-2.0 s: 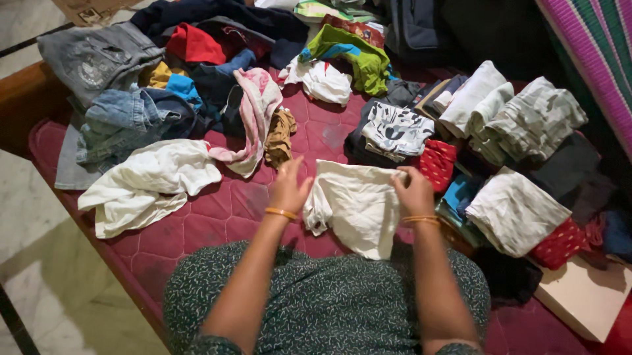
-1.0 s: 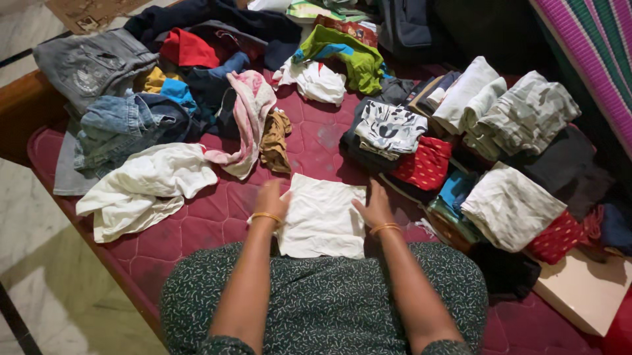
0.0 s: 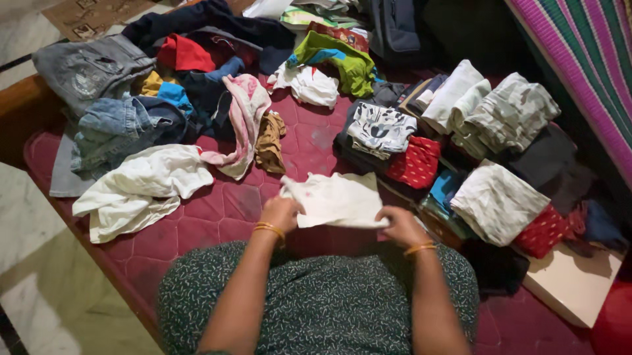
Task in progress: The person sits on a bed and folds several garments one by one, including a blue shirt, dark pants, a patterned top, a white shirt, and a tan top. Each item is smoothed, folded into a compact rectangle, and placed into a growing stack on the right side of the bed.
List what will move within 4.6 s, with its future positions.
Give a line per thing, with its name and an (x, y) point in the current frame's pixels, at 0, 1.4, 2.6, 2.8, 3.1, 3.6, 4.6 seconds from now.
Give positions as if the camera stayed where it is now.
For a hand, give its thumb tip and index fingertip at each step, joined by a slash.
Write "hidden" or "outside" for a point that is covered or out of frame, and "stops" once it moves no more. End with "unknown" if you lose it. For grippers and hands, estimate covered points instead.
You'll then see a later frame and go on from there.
white sleeveless undershirt: (336, 201) (334, 208) (348, 211) (347, 205) stops
left hand: (298, 218)/(301, 215) (283, 203)/(273, 201) (292, 192)/(298, 195) (302, 208)/(301, 194) (304, 202)/(302, 196) (306, 202)/(309, 194) (300, 204)/(294, 206)
right hand: (382, 232)/(379, 221) (365, 212)/(386, 202) (311, 234)/(309, 214) (316, 228)/(314, 213) (324, 216)/(330, 209) (326, 216)/(330, 201) (323, 219)/(317, 204)

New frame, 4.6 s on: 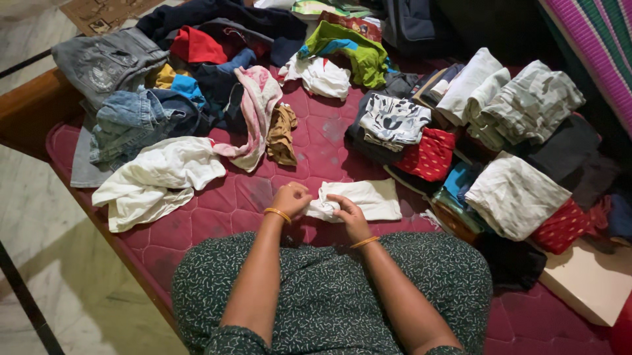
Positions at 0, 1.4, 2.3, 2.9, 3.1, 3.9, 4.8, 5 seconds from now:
white sleeveless undershirt: (355, 200) (352, 201) (348, 200) (346, 205) (340, 206) (345, 202) (352, 200) (353, 202)
left hand: (312, 197)/(305, 199) (306, 190)/(312, 201) (317, 228)/(301, 211) (307, 209)/(290, 207) (283, 205)/(275, 202) (323, 192)/(322, 186) (330, 192)/(323, 187) (331, 204)/(328, 195)
right hand: (335, 212)/(328, 198) (332, 207)/(328, 209) (379, 203)/(398, 196) (367, 198)/(372, 184) (350, 205)/(352, 197) (380, 192)/(384, 188) (381, 188)/(388, 181) (393, 200)/(390, 188)

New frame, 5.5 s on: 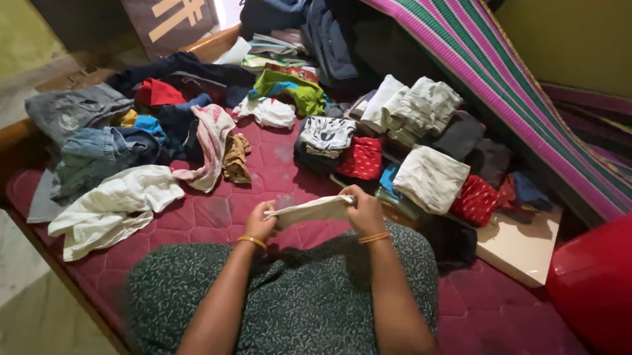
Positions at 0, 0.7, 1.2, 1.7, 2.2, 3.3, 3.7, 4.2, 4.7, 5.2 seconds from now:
white sleeveless undershirt: (311, 209) (293, 206) stops
left hand: (275, 216)/(275, 209) (269, 231)/(262, 218) (230, 217)/(223, 213) (239, 216)/(231, 210) (246, 201)/(249, 197) (240, 217)/(240, 209) (236, 206)/(233, 210) (233, 196)/(230, 189) (241, 192)/(245, 189) (244, 219)/(239, 217)
right hand: (350, 203)/(343, 196) (338, 208)/(333, 205) (336, 216)/(336, 207) (343, 205)/(339, 202) (315, 201)/(319, 196) (298, 215)/(301, 210) stops

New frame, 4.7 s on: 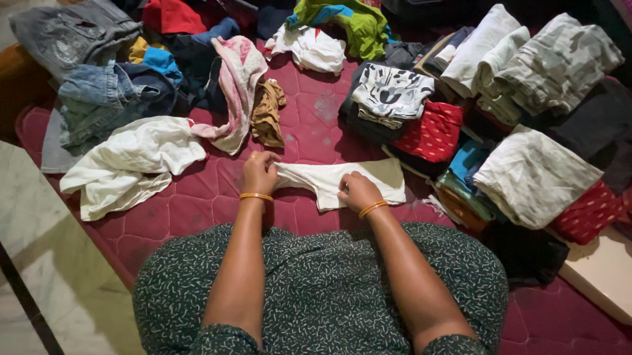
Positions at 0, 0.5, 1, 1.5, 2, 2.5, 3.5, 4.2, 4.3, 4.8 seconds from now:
white sleeveless undershirt: (337, 183) (336, 185) (330, 181) (327, 182) (326, 182) (327, 183) (353, 183) (351, 185) (349, 186) (346, 199)
left hand: (271, 165)/(276, 160) (274, 194)/(269, 190) (274, 175)/(265, 175) (270, 181)/(256, 172) (260, 171)/(255, 164) (263, 177)/(254, 176) (327, 172)/(321, 167) (339, 196)/(329, 192) (333, 198)/(326, 195) (327, 191)/(323, 179)
right hand: (339, 195)/(344, 188) (338, 195)/(344, 189) (327, 196)/(332, 193) (327, 205)/(333, 193) (327, 203)/(332, 194) (329, 201)/(333, 193) (326, 181)/(332, 173) (365, 167)/(370, 158) (347, 178)/(350, 171) (365, 184)/(372, 178)

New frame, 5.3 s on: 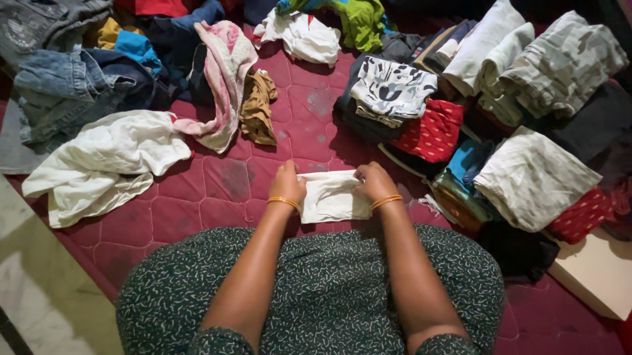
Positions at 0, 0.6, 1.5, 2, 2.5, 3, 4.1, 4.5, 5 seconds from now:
white sleeveless undershirt: (333, 196) (332, 196) (318, 201) (322, 199) (322, 195) (322, 197) (322, 190) (350, 170) (381, 79)
left hand: (303, 178)/(294, 168) (314, 194)/(303, 174) (321, 193)/(319, 193) (324, 202)/(321, 173) (330, 201)/(319, 157) (336, 194)/(322, 153) (320, 184)/(319, 183) (326, 172)/(322, 157) (330, 168)/(325, 166)
right hand: (355, 189)/(356, 177) (348, 183)/(356, 177) (322, 185)/(319, 190) (329, 193)/(326, 183) (329, 195)/(335, 179) (335, 189)/(343, 177) (333, 178)/(334, 177) (352, 171)/(353, 166) (372, 101)/(379, 84)

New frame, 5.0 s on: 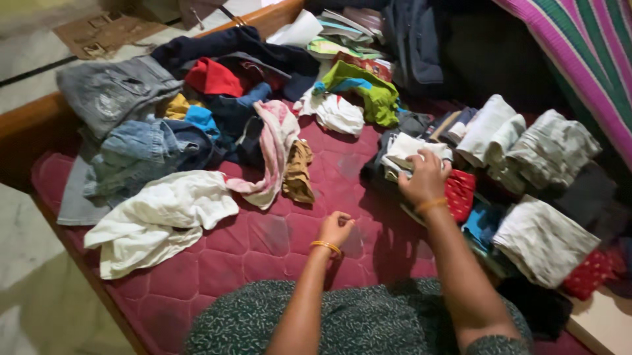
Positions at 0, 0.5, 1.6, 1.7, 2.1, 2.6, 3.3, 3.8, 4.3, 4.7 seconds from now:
tan top: (298, 172) (302, 166) (321, 213) (322, 218) (449, 279) (383, 304) (376, 300) (377, 299) (378, 296) (386, 235)
pink and white towel: (275, 153) (275, 153) (275, 153) (275, 153) (275, 153) (300, 187) (164, 152) (193, 172) stops
navy garment with white trim: (251, 146) (251, 146) (251, 146) (251, 146) (251, 146) (270, 167) (96, 102) (56, 149) stops
small folded blue garment: hidden hidden hidden (384, 152) (384, 152) (384, 152) (384, 152) (346, 159) (202, 120) (183, 132)
left hand: (352, 220)/(347, 217) (341, 218)/(337, 214) (355, 277)/(363, 271) (353, 284)/(355, 282) (327, 213)/(318, 203) (300, 212)/(279, 175) (218, 168)/(194, 167) (298, 194)/(296, 176) (241, 158)/(197, 158) (364, 227)/(362, 202)
right hand: (403, 168)/(410, 155) (303, 196)/(300, 183) (348, 247)/(358, 207) (355, 246)/(350, 217) (494, 252)/(483, 267) (360, 263)/(361, 263) (361, 259)/(355, 253) (360, 257)/(355, 251) (363, 254)/(358, 249) (399, 197)/(395, 194)

